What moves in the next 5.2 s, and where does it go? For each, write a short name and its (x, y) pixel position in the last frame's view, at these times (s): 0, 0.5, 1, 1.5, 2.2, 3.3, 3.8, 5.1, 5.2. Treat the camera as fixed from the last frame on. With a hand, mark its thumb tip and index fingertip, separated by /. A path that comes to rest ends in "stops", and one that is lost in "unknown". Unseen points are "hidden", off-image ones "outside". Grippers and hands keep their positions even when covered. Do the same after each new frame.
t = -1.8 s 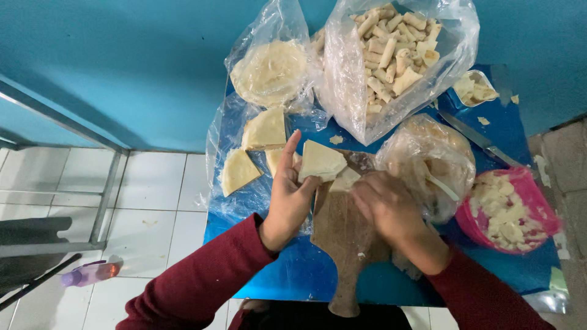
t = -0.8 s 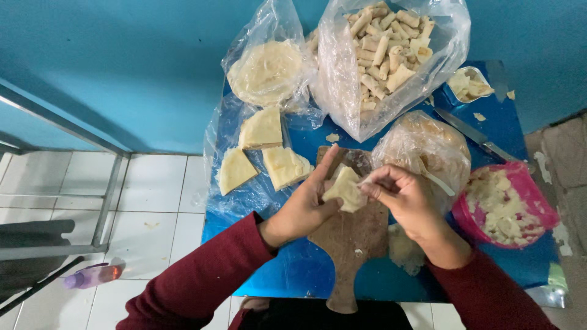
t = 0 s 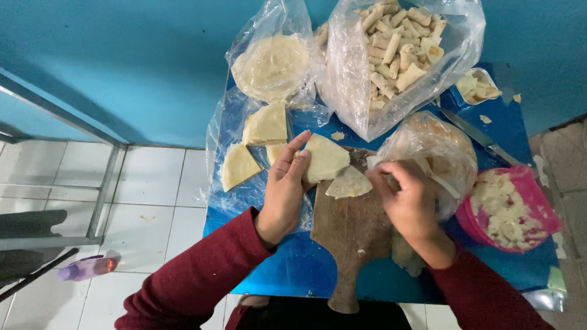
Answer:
hand-sized stack of triangular pastry wrappers: (324, 159) (335, 170) (353, 191) (345, 183) (303, 146) (347, 184) (322, 156) (323, 160) (325, 161)
left hand: (305, 154)/(311, 135) (325, 177)/(326, 143) (341, 200)/(351, 158) (341, 196)/(345, 150) (298, 154)/(281, 116) (341, 196)/(335, 144) (316, 175)/(300, 126) (321, 169)/(307, 133) (322, 169)/(307, 134)
right hand: (369, 177)/(377, 171) (393, 218)/(404, 206) (410, 220)/(411, 209) (353, 202)/(356, 188) (361, 196)/(356, 188) (365, 187)/(362, 183) (357, 207)/(357, 200) (367, 203)/(367, 198) (360, 213)/(360, 206)

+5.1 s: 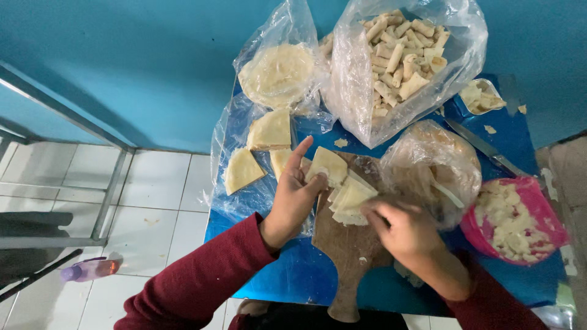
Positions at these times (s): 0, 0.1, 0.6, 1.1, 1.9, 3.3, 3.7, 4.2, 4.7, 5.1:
hand-sized stack of triangular pastry wrappers: (327, 167) (328, 167) (346, 191) (330, 169) (350, 184) (361, 203) (351, 192) (346, 189) (361, 208) (364, 212)
left hand: (324, 175)/(311, 140) (325, 176)/(311, 141) (351, 198)/(343, 157) (328, 177)/(312, 143) (338, 199)/(331, 147) (352, 221)/(357, 161) (342, 199)/(335, 153) (339, 199)/(329, 149) (353, 231)/(355, 169) (359, 235)/(356, 170)
right hand: (369, 211)/(370, 206) (362, 220)/(362, 214) (359, 219)/(370, 198) (385, 207)/(390, 200) (367, 208)/(371, 194) (365, 231)/(378, 217) (419, 215)/(414, 212) (354, 260)/(354, 250) (374, 230)/(374, 222) (373, 232)/(375, 226)

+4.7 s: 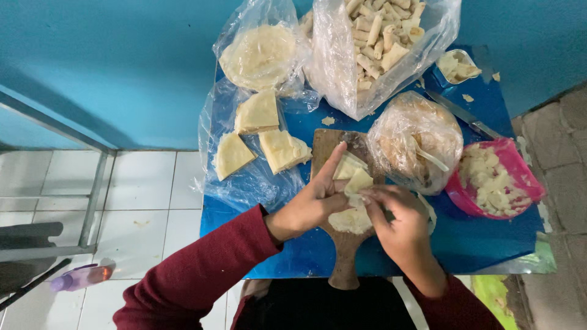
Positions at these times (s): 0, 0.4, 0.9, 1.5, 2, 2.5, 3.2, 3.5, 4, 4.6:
hand-sized stack of triangular pastry wrappers: (352, 182) (355, 185) (352, 188) (308, 204) (310, 209) (339, 238) (306, 215) (350, 235) (353, 225) (355, 227)
left hand: (346, 204)/(344, 145) (352, 207)/(344, 145) (349, 215)/(342, 148) (304, 217)/(270, 168) (298, 218)/(271, 171) (329, 239)/(312, 194) (302, 224)/(280, 186) (335, 242)/(324, 200) (336, 232)/(333, 200) (337, 245)/(346, 210)
right hand: (366, 201)/(365, 193) (366, 204)/(366, 199) (366, 211)/(366, 209) (385, 202)/(385, 197) (349, 233)/(353, 225) (354, 236)/(364, 226) (357, 223)/(368, 211) (358, 233)/(364, 220) (365, 220)/(371, 207) (359, 224)/(363, 206)

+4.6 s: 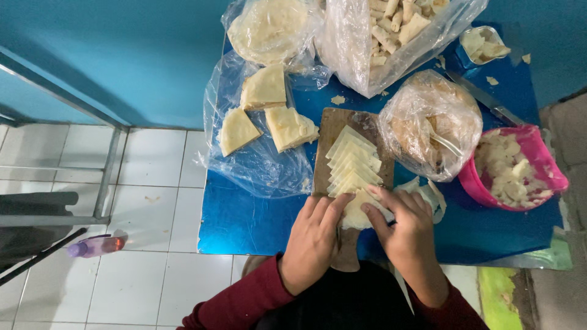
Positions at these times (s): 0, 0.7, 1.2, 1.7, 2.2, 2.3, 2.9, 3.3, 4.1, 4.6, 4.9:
hand-sized stack of triangular pastry wrappers: (360, 210) (352, 211) (350, 218) (349, 232) (359, 197) (358, 195) (362, 200) (359, 203) (359, 206) (353, 202) (353, 202)
left hand: (340, 226)/(351, 191) (342, 216)/(330, 183) (340, 227)/(324, 184) (346, 243)/(344, 215) (348, 207)/(344, 176) (347, 201)/(344, 170) (347, 211)/(347, 180) (343, 200)/(343, 190) (339, 208)/(331, 205) (340, 237)/(327, 238) (325, 246)/(315, 239)
right hand: (365, 207)/(370, 189) (359, 208)/(364, 199) (361, 194)/(363, 189) (359, 230)/(351, 207) (365, 197)/(377, 191) (364, 193)/(374, 190) (360, 201)/(375, 190) (364, 196)/(371, 191) (371, 196)/(378, 188) (364, 225)/(368, 217) (361, 222)/(365, 209)

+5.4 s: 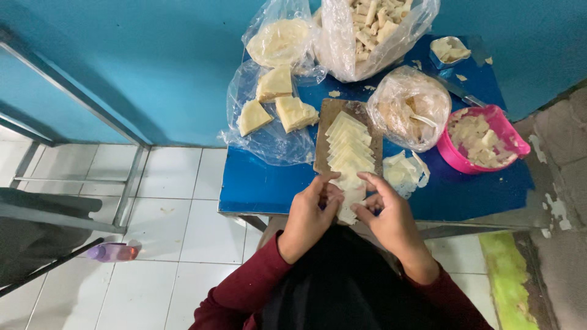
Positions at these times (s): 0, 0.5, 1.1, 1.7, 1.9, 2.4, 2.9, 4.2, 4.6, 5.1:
plastic bag of round pastry wrappers: (279, 41) (279, 41) (277, 38) (270, 14) (276, 24) (282, 47) (279, 51) stops
left hand: (342, 199)/(339, 174) (341, 193)/(332, 163) (309, 56)/(311, 40) outside outside (280, 12)/(273, 0) (307, 93)/(311, 83) (337, 194)/(333, 167) (332, 182)/(324, 150) (334, 185)/(329, 152)
right hand: (353, 209)/(361, 177) (359, 192)/(362, 191) (373, 170)/(377, 159) (444, 181)/(447, 178) (451, 179)/(453, 176) (480, 187)/(483, 180) (441, 192)/(461, 149) (420, 176)/(421, 157) (380, 180)/(360, 165) (373, 179)/(358, 170)

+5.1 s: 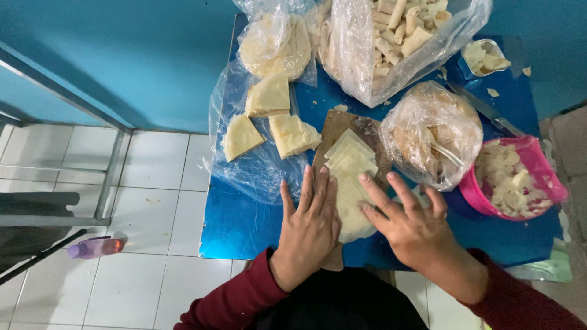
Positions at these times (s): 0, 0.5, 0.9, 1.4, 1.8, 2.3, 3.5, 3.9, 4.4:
pink plastic bowl of paste: (512, 178) (512, 178) (512, 178) (496, 177) (497, 173) (500, 175) (508, 182) (499, 182) (496, 184)
left hand: (335, 215)/(331, 177) (334, 223)/(326, 181) (333, 224)/(325, 180) (334, 223)/(327, 181) (334, 222)/(327, 182) (336, 219)/(330, 177) (333, 191)/(334, 154) (331, 190)/(331, 155) (329, 191)/(329, 156)
right hand: (381, 215)/(363, 200) (364, 212)/(338, 196) (401, 190)/(381, 169) (457, 194)/(485, 170) (452, 199)/(475, 180) (475, 191)/(507, 164) (506, 242)/(519, 201) (494, 230)/(509, 214) (479, 230)/(492, 213)

